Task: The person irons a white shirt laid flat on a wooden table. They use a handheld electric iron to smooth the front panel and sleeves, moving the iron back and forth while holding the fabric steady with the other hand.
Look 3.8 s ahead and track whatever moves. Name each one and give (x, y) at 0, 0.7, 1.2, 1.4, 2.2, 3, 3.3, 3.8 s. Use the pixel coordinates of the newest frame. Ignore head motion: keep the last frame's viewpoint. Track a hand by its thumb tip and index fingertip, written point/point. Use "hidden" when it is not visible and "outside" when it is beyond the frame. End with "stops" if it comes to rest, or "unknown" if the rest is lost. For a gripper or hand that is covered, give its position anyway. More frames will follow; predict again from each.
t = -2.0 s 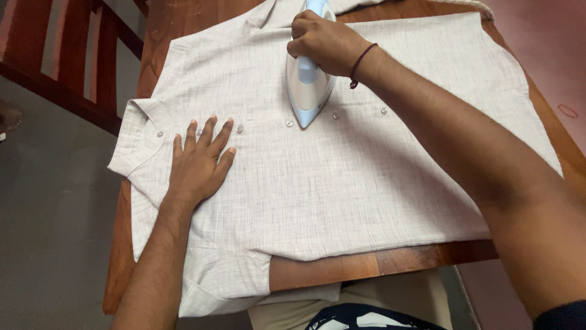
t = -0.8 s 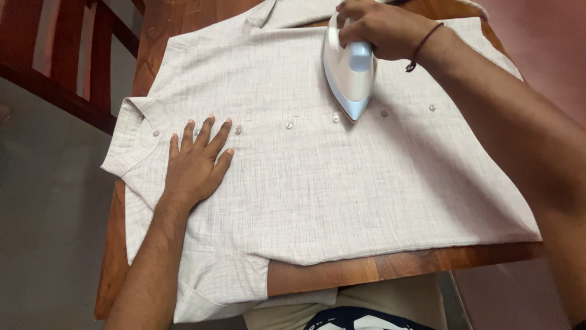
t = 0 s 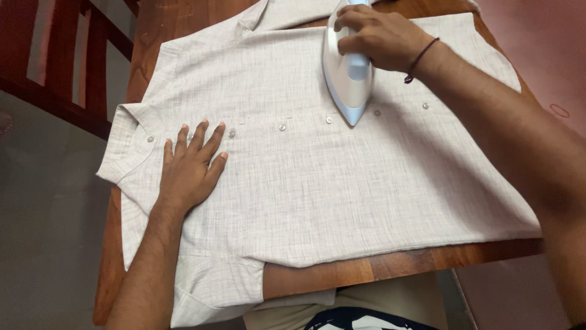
white and blue electric iron: (349, 67) (349, 63) (352, 63) (355, 63) (389, 51) (391, 59) (390, 58) (403, 57)
right hand: (355, 46)/(343, 49) (354, 48)/(339, 42) (358, 44)/(344, 43) (359, 43)/(348, 42) (403, 29)/(390, 26) (399, 38)/(389, 34) (398, 39)/(388, 35) (417, 34)/(403, 32)

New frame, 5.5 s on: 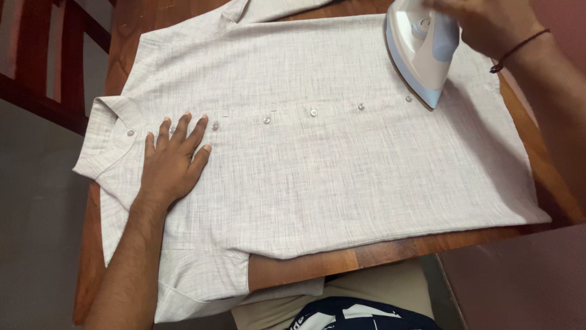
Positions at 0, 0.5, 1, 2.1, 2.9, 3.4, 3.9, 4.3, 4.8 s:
white and blue electric iron: hidden (420, 49) (436, 45) (454, 44) (439, 59) (463, 59) (466, 58) (469, 57) (465, 63)

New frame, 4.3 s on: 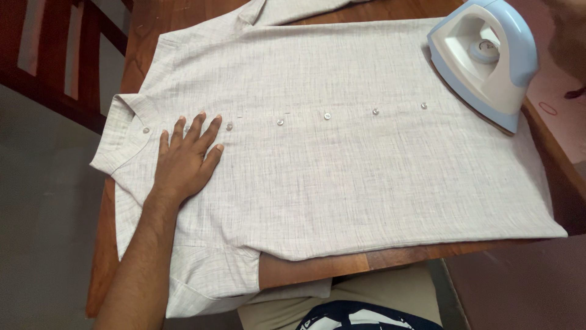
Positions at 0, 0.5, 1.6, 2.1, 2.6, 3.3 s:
white and blue electric iron: (483, 62) (479, 68) (420, 146) (362, 163) (387, 158) (394, 158)
left hand: (220, 148)/(218, 120) (219, 148)/(217, 119) (220, 150)/(217, 122) (221, 149)/(217, 120) (222, 148)/(209, 118) (201, 150)/(208, 145)
right hand: (493, 41)/(489, 7) (509, 55)/(490, 37) (455, 151)/(449, 133) (395, 171)/(376, 143) (412, 172)/(397, 142) (418, 154)/(410, 107)

